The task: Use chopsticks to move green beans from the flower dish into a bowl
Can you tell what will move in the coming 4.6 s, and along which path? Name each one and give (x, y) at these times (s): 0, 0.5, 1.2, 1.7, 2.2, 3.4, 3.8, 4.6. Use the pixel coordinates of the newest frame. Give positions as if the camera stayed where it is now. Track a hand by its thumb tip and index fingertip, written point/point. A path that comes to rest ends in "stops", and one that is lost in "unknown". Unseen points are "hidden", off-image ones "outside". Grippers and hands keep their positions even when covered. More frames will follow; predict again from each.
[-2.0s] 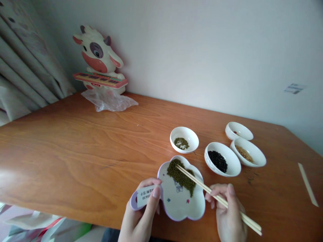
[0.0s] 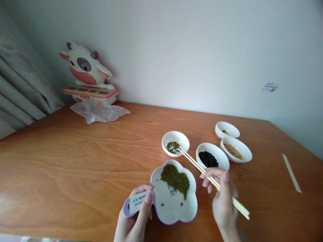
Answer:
pair of wooden chopsticks: (214, 182) (220, 209) (209, 217) (207, 207) (207, 201) (220, 181) (245, 226) (210, 208)
right hand: (224, 174)/(205, 178) (264, 226)/(225, 222) (231, 213)/(205, 217) (216, 198)/(199, 208) (222, 193)/(203, 200) (237, 173)/(214, 178) (285, 230)/(234, 225) (219, 198)/(203, 208)

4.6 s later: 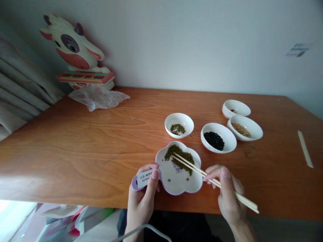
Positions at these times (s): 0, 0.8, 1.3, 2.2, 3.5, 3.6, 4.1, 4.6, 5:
pair of wooden chopsticks: (216, 182) (217, 176) (230, 155) (240, 197) (214, 170) (217, 169) (233, 151) (234, 141) (223, 155)
left hand: (156, 171)/(157, 168) (156, 171)/(157, 169) (156, 171)/(156, 169) (156, 171)/(157, 168) (156, 171)/(152, 159) (156, 171)/(152, 158) (158, 171)/(154, 158) (160, 172)/(156, 160) (157, 171)/(154, 158)
right hand: (225, 174)/(208, 182) (235, 169)/(216, 179) (251, 148)/(226, 154) (273, 197)/(229, 193) (231, 161)/(218, 172) (234, 160)/(222, 172) (252, 136)/(228, 150) (262, 124)/(229, 144) (253, 142)/(219, 159)

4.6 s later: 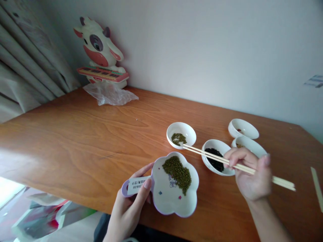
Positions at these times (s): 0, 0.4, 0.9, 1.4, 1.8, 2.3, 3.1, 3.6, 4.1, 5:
pair of wooden chopsticks: (237, 165) (223, 179) (221, 181) (231, 203) (238, 193) (230, 190) (223, 178) (240, 182) (247, 229) (215, 209)
right hand: (272, 155)/(232, 167) (260, 173)/(218, 182) (226, 168)/(211, 183) (243, 200)/(215, 202) (246, 181)/(222, 194) (236, 181)/(216, 189) (228, 167)/(212, 181) (257, 164)/(228, 184) outside/(252, 235) (226, 203)/(208, 206)

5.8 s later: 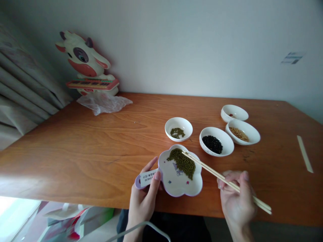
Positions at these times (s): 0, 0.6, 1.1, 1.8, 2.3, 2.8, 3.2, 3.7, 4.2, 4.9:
pair of wooden chopsticks: (226, 182) (211, 166) (211, 166) (229, 199) (219, 189) (221, 191) (231, 198) (217, 181) (214, 178) (226, 180)
left hand: (159, 172)/(153, 158) (161, 173)/(156, 160) (161, 173)/(156, 160) (161, 173)/(156, 160) (162, 173)/(157, 160) (162, 173)/(159, 162) (162, 173)/(159, 162) (162, 174)/(161, 167) (162, 174)/(157, 160) (162, 175)/(159, 162)
right hand: (247, 176)/(228, 183) (222, 161)/(207, 165) (221, 163)/(206, 166) (289, 221)/(233, 208) (231, 183)/(212, 189) (243, 190)/(216, 192) (251, 193)/(224, 196) (222, 173)/(211, 183) (223, 171)/(212, 180) (244, 175)/(228, 183)

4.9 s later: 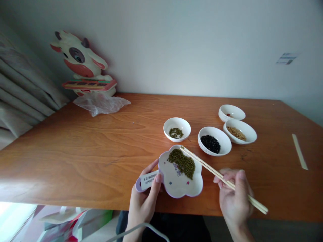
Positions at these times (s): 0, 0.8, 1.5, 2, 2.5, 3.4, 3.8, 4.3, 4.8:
pair of wooden chopsticks: (224, 179) (228, 173) (240, 201) (229, 193) (216, 185) (221, 179) (231, 167) (228, 161) (254, 205)
right hand: (241, 174)/(226, 182) (241, 166)/(225, 173) (250, 188)/(226, 196) (260, 191)/(221, 189) (224, 180)/(210, 186) (237, 171)/(222, 180) (254, 163)/(232, 168) (239, 152)/(222, 157) (271, 194)/(239, 203)

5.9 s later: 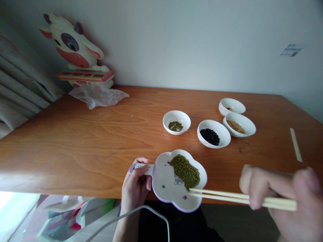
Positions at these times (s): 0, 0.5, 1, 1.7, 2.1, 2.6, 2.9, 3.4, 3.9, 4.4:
pair of wooden chopsticks: (247, 199) (255, 190) (252, 189) (247, 194) (242, 200) (223, 185) (223, 181) (219, 171) (232, 172) (221, 132)
purple-rimmed flower-shaped dish with handle: (177, 180) (177, 186) (177, 184) (178, 184) (179, 178) (179, 180) (180, 180) (179, 174) (178, 172) (176, 164)
left hand: (147, 164)/(148, 161) (148, 166)/(149, 158) (148, 166)/(149, 160) (149, 166)/(150, 161) (151, 166)/(152, 167) (152, 167)/(153, 169) (151, 167)/(152, 169) (151, 166)/(151, 167) (150, 164)/(151, 163) (151, 159)/(152, 158)
right hand: (305, 177)/(255, 209) (253, 164)/(238, 191) (239, 168)/(227, 186) (272, 182)/(230, 192) (280, 201)/(228, 196) (238, 177)/(218, 185) (238, 172)/(217, 180) (236, 162)/(217, 172) (257, 165)/(233, 174) (243, 120)/(217, 135)

